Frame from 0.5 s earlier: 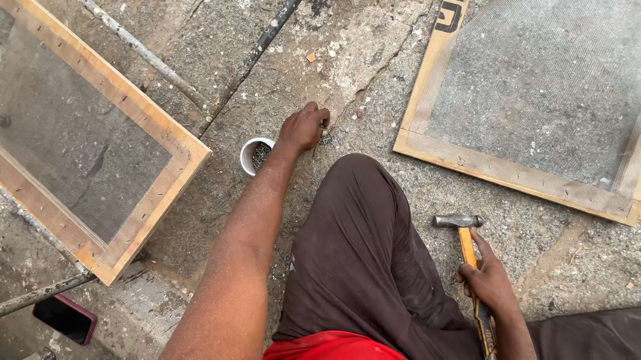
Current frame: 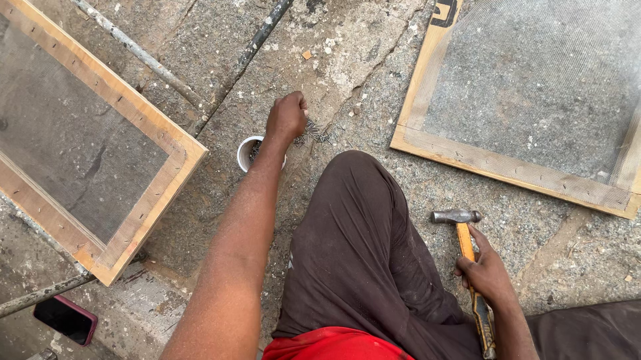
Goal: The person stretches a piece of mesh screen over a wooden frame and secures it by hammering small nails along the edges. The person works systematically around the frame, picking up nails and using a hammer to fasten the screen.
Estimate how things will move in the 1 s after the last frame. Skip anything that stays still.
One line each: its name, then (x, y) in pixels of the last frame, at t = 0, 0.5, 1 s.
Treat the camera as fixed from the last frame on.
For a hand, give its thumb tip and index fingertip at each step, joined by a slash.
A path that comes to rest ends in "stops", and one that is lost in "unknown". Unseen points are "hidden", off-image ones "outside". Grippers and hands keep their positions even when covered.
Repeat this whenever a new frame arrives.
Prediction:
left hand: (302, 114)/(304, 115) (295, 116)/(299, 111) (392, 131)/(392, 130)

